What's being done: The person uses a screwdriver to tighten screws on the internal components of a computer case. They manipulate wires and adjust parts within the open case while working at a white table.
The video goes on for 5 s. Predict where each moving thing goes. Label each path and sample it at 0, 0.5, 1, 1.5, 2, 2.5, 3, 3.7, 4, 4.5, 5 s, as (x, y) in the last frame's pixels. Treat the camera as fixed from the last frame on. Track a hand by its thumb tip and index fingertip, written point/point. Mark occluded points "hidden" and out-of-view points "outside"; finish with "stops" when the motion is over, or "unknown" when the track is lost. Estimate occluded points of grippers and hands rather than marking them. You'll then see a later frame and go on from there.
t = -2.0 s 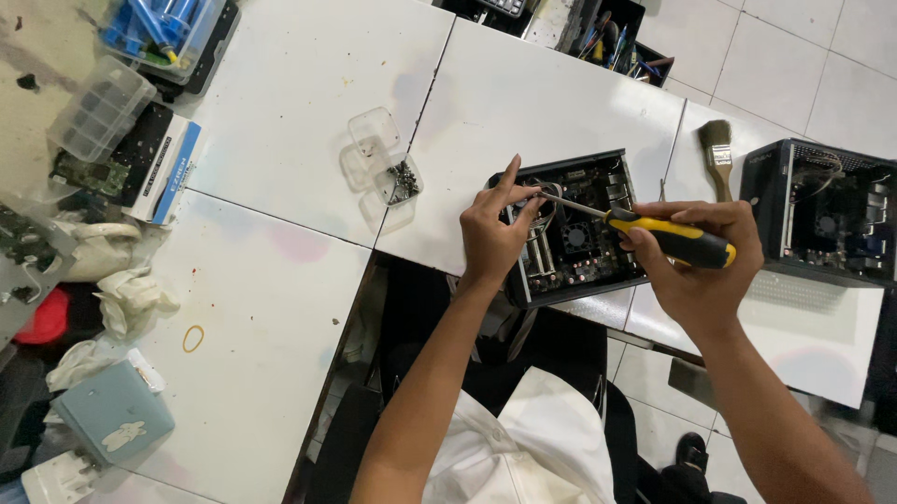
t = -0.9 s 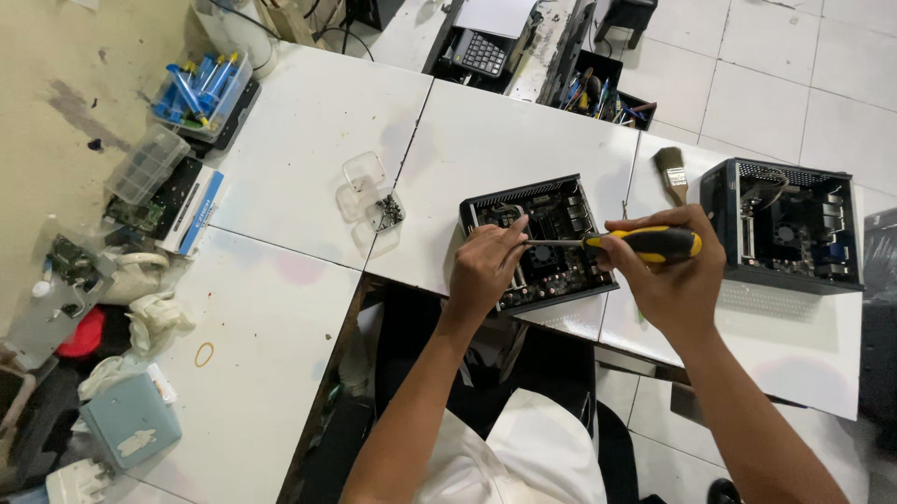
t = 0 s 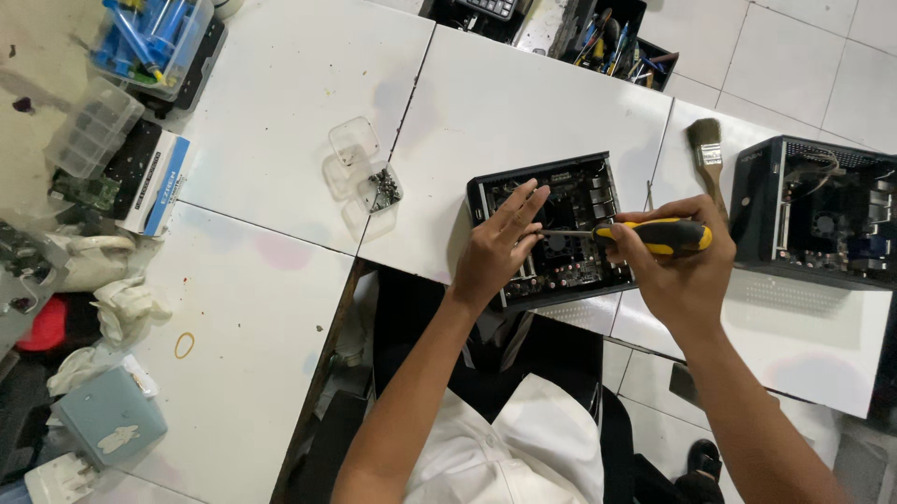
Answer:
yellow and black screwdriver: (628, 235) (622, 225) (606, 191) (569, 175) (552, 170) (549, 172) (544, 170) (509, 165) (482, 154) (499, 158) (496, 162)
left hand: (536, 230)/(547, 192) (542, 232)/(541, 189) (564, 264)/(549, 243) (561, 268)/(552, 243) stops
right hand: (605, 231)/(642, 223) (612, 213)/(649, 211) (590, 182)/(628, 176) (547, 176)/(578, 160) (529, 170)/(556, 153) (525, 171)/(551, 154) (518, 173)/(541, 155) (488, 184)/(498, 146) (467, 177)/(467, 136) (482, 167)/(473, 128) (496, 170)/(487, 138)

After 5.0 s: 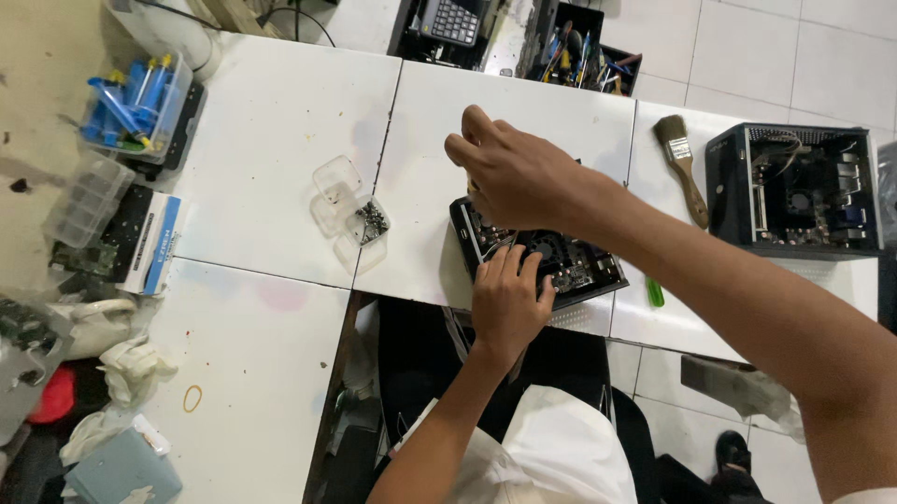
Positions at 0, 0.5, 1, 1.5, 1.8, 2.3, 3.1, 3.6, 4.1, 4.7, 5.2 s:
yellow and black screwdriver: (474, 185) (477, 185) (480, 190) (469, 194) (473, 191) (474, 187) (479, 188) (480, 184) (475, 194) (468, 206) (471, 204)
left hand: (548, 277)/(537, 256) (549, 276)/(538, 255) (547, 276)/(537, 258) (547, 277)/(539, 258) (547, 277)/(538, 255) (526, 259)/(525, 249) (489, 191)/(478, 181) (491, 197)/(483, 189) (483, 193)/(480, 203) (476, 200)/(480, 201) (478, 200)/(477, 193)
right hand: (475, 193)/(462, 163) (473, 180)/(467, 165) (490, 179)/(474, 162) (465, 172)/(469, 183) (489, 185)/(470, 180) (468, 175)/(474, 160) (459, 163)/(484, 158) (470, 167)/(501, 162) (467, 203)/(451, 181) (484, 186)/(466, 172) (454, 182)/(482, 177)

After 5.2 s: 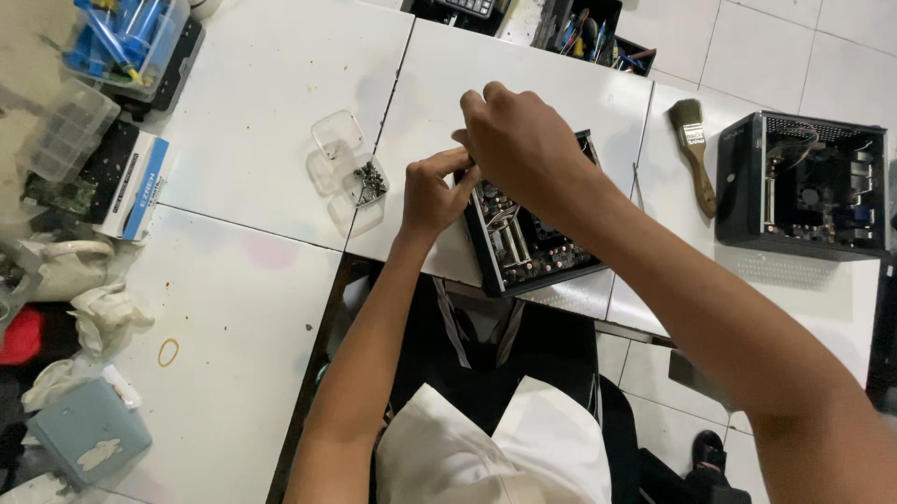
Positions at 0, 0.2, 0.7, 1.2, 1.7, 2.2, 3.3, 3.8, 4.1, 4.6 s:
yellow and black screwdriver: (472, 164) (470, 165) (482, 145) (478, 146) (491, 150) (490, 162) (504, 173) hidden hidden hidden
open black computer case: (537, 216) (537, 214) (541, 211) (544, 213) (543, 228) (540, 226) (546, 229) (546, 219) (555, 199) (549, 196)
left hand: (480, 166)/(479, 159) (476, 165)/(471, 179) (482, 163)/(487, 162) (487, 160)/(491, 154) (485, 176)/(490, 154) (479, 183)/(483, 155) (491, 170)/(494, 162) (459, 178)/(472, 159) (457, 184)/(476, 167) (456, 188)/(465, 170)
right hand: (457, 139)/(486, 135) (484, 143)/(466, 117) (493, 151)/(485, 130) (487, 147)/(481, 137) (507, 153)/(501, 140) (500, 162)/(502, 146) (519, 155)/(521, 149) (499, 165)/(518, 165) (473, 184)/(489, 183) (489, 172)/(483, 173)

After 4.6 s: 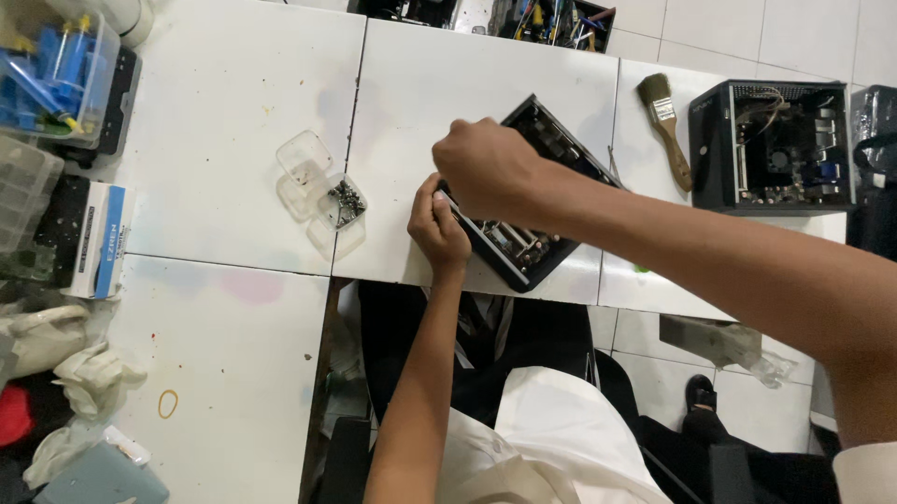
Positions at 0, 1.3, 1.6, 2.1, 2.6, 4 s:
yellow and black screwdriver: hidden (504, 84) (504, 80) (506, 81) (506, 81) (513, 105)
open black computer case: (530, 193) (513, 191) (513, 189) (514, 189) (513, 186) (511, 203)
left hand: (435, 196)/(442, 176) (506, 176)/(513, 152) (500, 172)/(507, 169) (507, 171)/(513, 170) (491, 193)/(491, 159) (458, 152)/(459, 160)
right hand: (468, 181)/(462, 183) (510, 106)/(515, 79) (511, 106)/(515, 81) (510, 106)/(518, 78) (508, 108)/(518, 79) (513, 135)/(525, 106)

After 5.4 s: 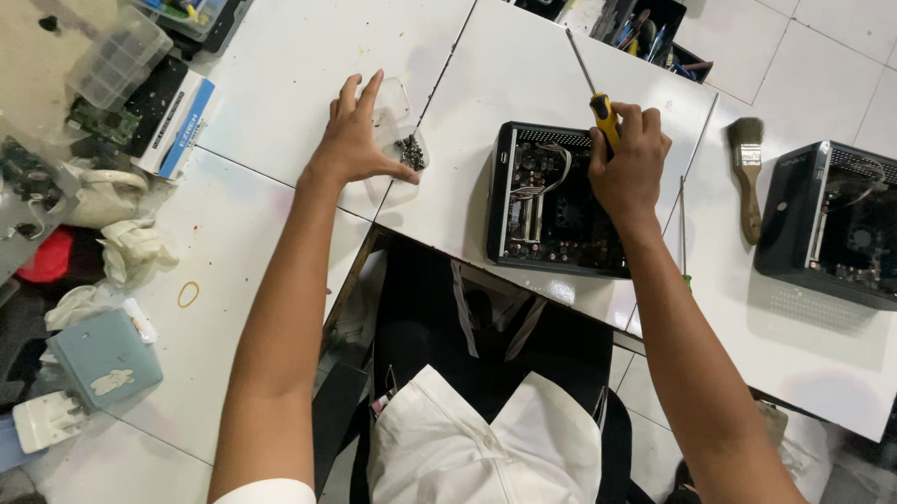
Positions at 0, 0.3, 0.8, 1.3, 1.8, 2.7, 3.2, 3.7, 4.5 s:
small clear plastic screw box: (399, 133) (402, 137) (404, 151) (398, 149) (397, 141) (400, 133) (400, 138) stops
left hand: (420, 183)/(377, 72) (400, 191)/(409, 86) (411, 145)/(394, 83) (389, 153)/(386, 95) (384, 136)/(387, 99) (394, 105)/(389, 96) (350, 123)/(355, 106) (342, 135)/(349, 127) (397, 190)/(394, 182)

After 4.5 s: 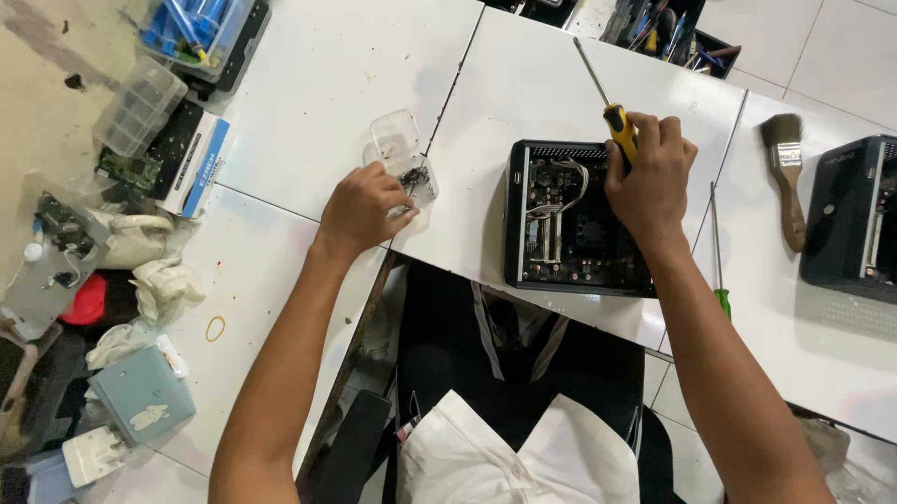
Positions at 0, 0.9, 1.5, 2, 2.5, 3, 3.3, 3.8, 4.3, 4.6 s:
small clear plastic screw box: (406, 161) (391, 165) (382, 160) (376, 170) (377, 165) (382, 186) stops
left hand: (412, 213)/(409, 206) (404, 150)/(420, 152) (423, 153)/(430, 155) (384, 150)/(379, 129) (352, 136)/(344, 97) (390, 206)/(393, 194) (393, 202)/(394, 198) (395, 202)/(390, 194) (391, 211)/(396, 192) (394, 215)/(397, 194)

